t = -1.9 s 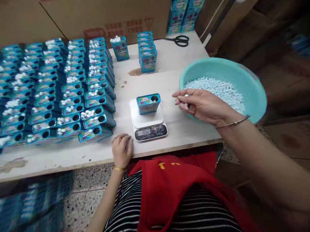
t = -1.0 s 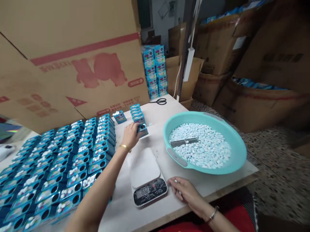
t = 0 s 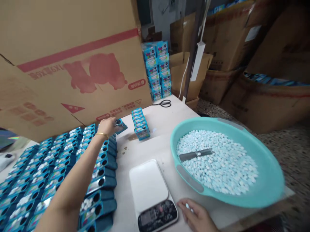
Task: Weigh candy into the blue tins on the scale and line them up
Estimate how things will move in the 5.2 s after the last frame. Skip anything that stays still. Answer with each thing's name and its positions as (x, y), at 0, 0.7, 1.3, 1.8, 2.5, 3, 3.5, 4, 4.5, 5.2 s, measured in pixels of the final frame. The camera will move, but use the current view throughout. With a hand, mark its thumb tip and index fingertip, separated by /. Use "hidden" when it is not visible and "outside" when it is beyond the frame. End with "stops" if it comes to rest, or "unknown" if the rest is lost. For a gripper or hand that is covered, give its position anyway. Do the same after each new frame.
blue candy tin: (120, 126) (146, 178) (148, 176) (148, 176) (148, 176) (148, 177) (150, 178) (150, 180) (150, 182) (149, 191)
handful of white candies: hidden outside (176, 202) hidden hidden hidden hidden (174, 193) (170, 211) (190, 215)
left hand: (122, 128)/(118, 126) (148, 195)/(142, 173) (131, 231)/(131, 218) (130, 214)/(129, 202) (138, 194)/(132, 179) (140, 189)/(142, 181) (145, 184)/(148, 183) (143, 183)/(144, 183) (143, 181)/(145, 180) (134, 195)/(134, 190)

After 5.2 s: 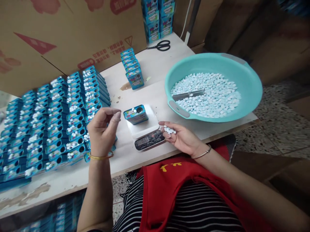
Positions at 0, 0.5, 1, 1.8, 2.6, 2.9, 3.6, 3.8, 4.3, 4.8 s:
blue candy tin: (136, 115) (136, 115) (139, 113) (135, 86) stops
blue candy tin: (92, 155) (92, 155) (92, 155) (92, 155) (104, 152) (133, 122) (138, 118) stops
handful of white candies: (170, 130) (176, 139) (174, 141) (175, 144) (174, 146) (174, 144) (174, 146) (168, 131) (143, 106) hidden
left hand: (121, 115)/(122, 114) (129, 119)/(130, 110) (140, 120)/(139, 105) (132, 97)/(130, 87) (102, 154)/(104, 152) (133, 124)/(133, 124) (123, 148)/(123, 146) (127, 152)/(127, 151) stops
right hand: (165, 125)/(161, 124) (172, 133)/(169, 133) (169, 135)/(166, 136) (170, 136)/(165, 137) (169, 140)/(165, 140) (170, 138)/(165, 139) (167, 142)/(165, 142) (160, 133)/(160, 132) (140, 110)/(139, 112) (139, 112)/(139, 114)

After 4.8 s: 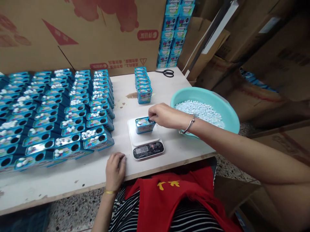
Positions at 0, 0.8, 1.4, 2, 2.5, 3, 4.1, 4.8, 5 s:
blue candy tin: (145, 125) (145, 125) (147, 123) (145, 99) (147, 101) stops
blue candy tin: (98, 141) (98, 141) (98, 141) (98, 141) (101, 139) (146, 124) stops
left hand: (125, 158)/(126, 157) (127, 157)/(127, 157) (152, 132)/(149, 117) (150, 98)/(150, 90) (106, 147)/(103, 143) (147, 126)/(145, 126) (125, 149)/(124, 149) (148, 137)/(145, 123) (159, 132)/(155, 119)
right hand: (152, 119)/(150, 121) (165, 118)/(165, 119) (170, 142)/(169, 146) (177, 148)/(175, 154) (175, 153)/(172, 156) (177, 150)/(175, 156) (166, 129)/(168, 133) (173, 109)/(169, 109) (193, 117)/(192, 117)

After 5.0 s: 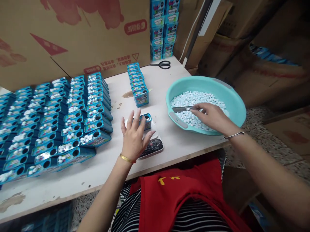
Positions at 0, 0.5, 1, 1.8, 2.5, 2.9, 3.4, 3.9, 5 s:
blue candy tin: (144, 122) (144, 122) (144, 122) (144, 122) (144, 122) (144, 122) (144, 122) (144, 122) (150, 96)
left hand: (153, 132)/(148, 119) (124, 150)/(122, 143) (122, 160)/(120, 155) (121, 161)/(120, 156) (121, 160)/(120, 155) (120, 161)/(119, 156) (130, 139)/(127, 131) (142, 127)/(142, 117) (153, 101)/(149, 93)
right hand: (190, 112)/(189, 110) (194, 119)/(192, 117) (170, 110)/(171, 110) (160, 112)/(161, 112) (154, 113)/(156, 114) (145, 116)/(144, 117) (146, 111)/(142, 111) (178, 136)/(174, 138) (202, 159)/(196, 163)

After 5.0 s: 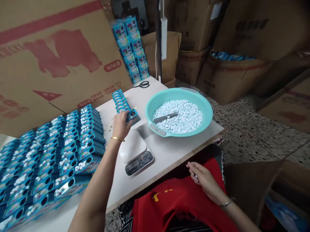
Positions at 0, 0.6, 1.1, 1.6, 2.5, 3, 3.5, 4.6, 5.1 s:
blue candy tin: (132, 117) (129, 126) stops
blue candy tin: (88, 165) (93, 160) (97, 161) (113, 160) stops
left hand: (134, 121)/(130, 115) (103, 155)/(98, 151) (96, 165)/(95, 166) (110, 163)/(107, 156) (100, 189)/(100, 185) (111, 173)/(101, 163) (111, 167)/(100, 157) (104, 192)/(103, 187) (105, 192)/(105, 187)
right hand: (189, 164)/(188, 169) (150, 143)/(149, 143) (132, 153)/(132, 157) (142, 156)/(143, 159) (112, 157)/(113, 158) (111, 154)/(106, 156) (122, 152)/(114, 152) (183, 123)/(181, 123) (121, 145)/(120, 145)

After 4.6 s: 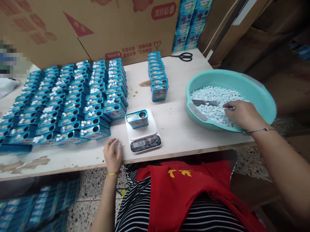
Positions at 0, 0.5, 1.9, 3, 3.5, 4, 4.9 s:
blue candy tin: (137, 119) (137, 119) (137, 119) (144, 112) (159, 96) stops
blue candy tin: (115, 111) (115, 111) (115, 111) (115, 111) (115, 111) (113, 105) (135, 118)
left hand: (120, 144)/(119, 140) (121, 144)/(120, 141) (121, 144)/(121, 141) (149, 114)/(147, 103) (155, 99)/(153, 87) (115, 110)/(116, 110) (126, 137)/(118, 125)
right hand: (226, 110)/(221, 109) (163, 104)/(160, 105) (174, 133)/(174, 134) (179, 128)/(176, 130) (179, 129)/(175, 131) (177, 129)/(174, 131) (174, 126)/(172, 131)

